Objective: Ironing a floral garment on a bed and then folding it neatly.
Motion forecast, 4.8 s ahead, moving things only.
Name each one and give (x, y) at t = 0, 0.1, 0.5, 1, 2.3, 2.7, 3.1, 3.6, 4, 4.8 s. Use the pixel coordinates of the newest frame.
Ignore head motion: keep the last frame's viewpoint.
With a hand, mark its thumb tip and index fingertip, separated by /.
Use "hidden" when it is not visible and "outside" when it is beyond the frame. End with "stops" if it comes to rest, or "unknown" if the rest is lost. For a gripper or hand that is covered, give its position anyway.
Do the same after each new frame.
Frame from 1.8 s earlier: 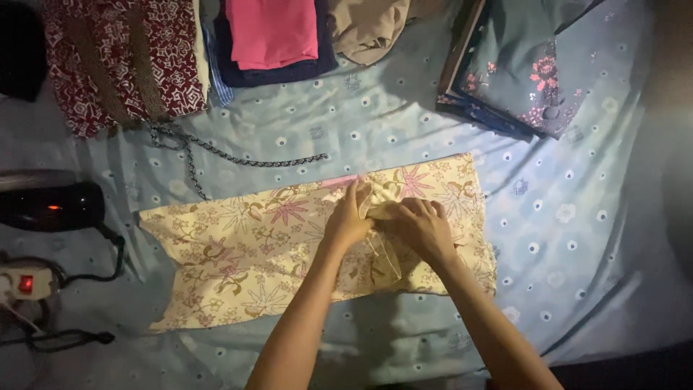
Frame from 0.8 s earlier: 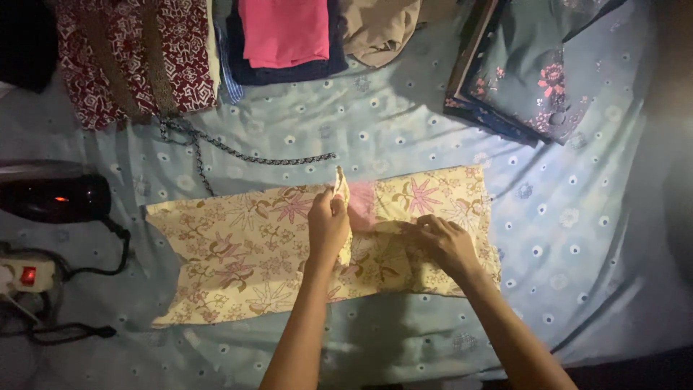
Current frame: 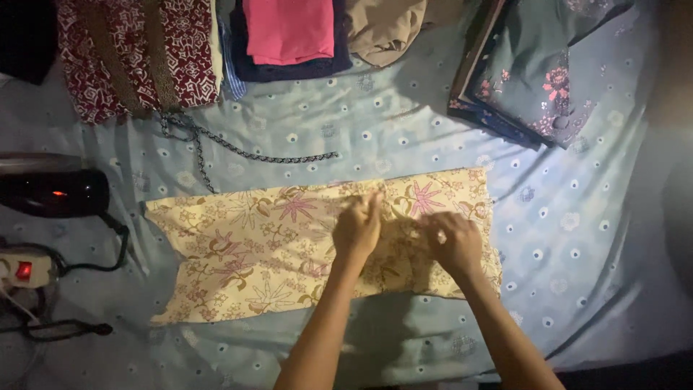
left hand: (376, 197)/(373, 198) (358, 196)/(335, 183) (348, 209)/(313, 182) (423, 259)/(426, 234) (456, 211)/(454, 201) (464, 219)/(464, 203) (468, 219)/(465, 199) (467, 223)/(477, 203) (470, 231)/(480, 209) (355, 222)/(329, 195)
right hand: (422, 233)/(420, 227) (432, 204)/(432, 195) (437, 197)/(451, 168) (504, 235)/(501, 224) (429, 233)/(428, 221) (433, 234)/(428, 222) (430, 217)/(424, 201) (451, 211)/(448, 186) (463, 204)/(465, 183) (427, 225)/(437, 196)

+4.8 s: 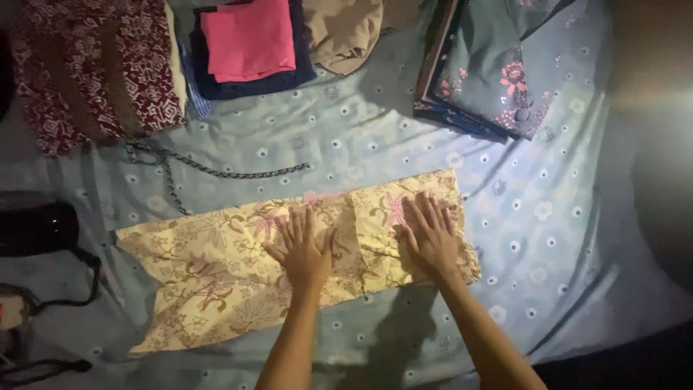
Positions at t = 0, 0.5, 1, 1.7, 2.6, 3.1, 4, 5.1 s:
yellow floral garment: (305, 258) (306, 266) (300, 262) (263, 279) (262, 274) (265, 273) (324, 256) (275, 264)
left hand: (333, 230)/(306, 206) (372, 297)/(359, 262) (312, 254)/(278, 233) (294, 255)/(300, 239) (332, 265)/(331, 224) (312, 265)/(302, 229) (274, 244)/(256, 217) (241, 246)/(225, 238)
right hand: (404, 228)/(411, 198) (379, 247)/(387, 220) (425, 220)/(458, 224) (293, 276)/(299, 233) (353, 245)/(351, 218) (363, 239)/(369, 240) (423, 215)/(433, 207) (242, 331)/(226, 287)

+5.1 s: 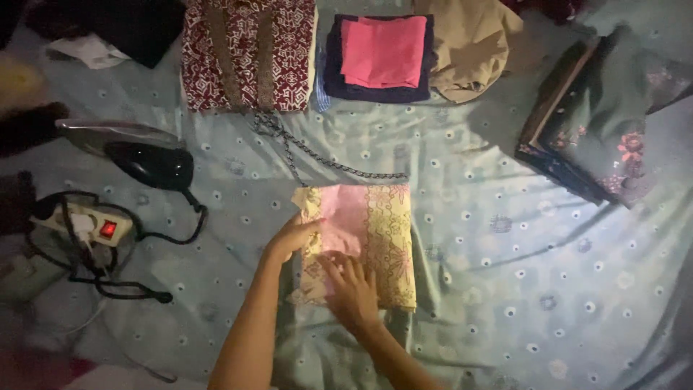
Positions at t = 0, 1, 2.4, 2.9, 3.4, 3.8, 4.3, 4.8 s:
yellow floral garment: (355, 246) (351, 250) (343, 237) (355, 235) (341, 243) (372, 245) (445, 140) (415, 240)
left hand: (322, 222)/(304, 210) (309, 203)/(305, 192) (305, 182)/(303, 158) (346, 212)/(331, 188) (394, 220)/(387, 190) (392, 200)/(386, 180) (401, 155)/(395, 128) (359, 292)/(368, 281)
right hand: (323, 297)/(323, 253) (309, 311)/(315, 301) (308, 292)/(301, 290) (371, 230)/(385, 201) (383, 263)/(386, 261) (416, 254)/(414, 254) (507, 166)/(494, 150) (444, 304)/(429, 272)

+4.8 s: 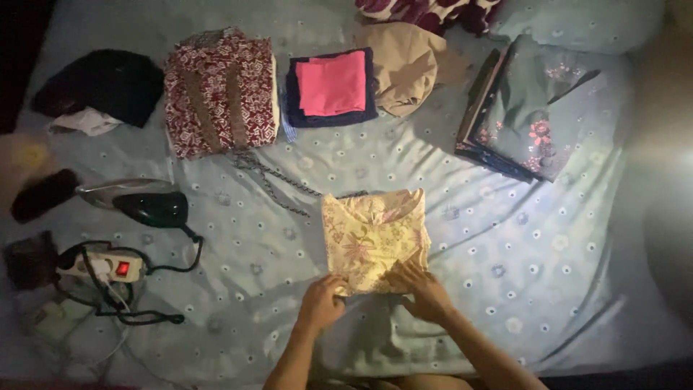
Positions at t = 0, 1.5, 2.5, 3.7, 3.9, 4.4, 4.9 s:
yellow floral garment: (376, 242) (370, 254) (313, 203) (230, 122) (238, 134) (242, 140) (202, 136)
left hand: (335, 292)/(342, 282) (341, 254)/(312, 241) (286, 210)/(278, 196) (234, 128)/(219, 107) (246, 141)/(231, 120) (246, 139)/(234, 123) (227, 116)/(233, 112)
right hand: (409, 292)/(391, 267) (401, 232)/(411, 247) (359, 190)/(354, 187) (251, 117)/(267, 96) (243, 132)/(256, 109) (251, 136)/(262, 113) (261, 115)/(268, 100)

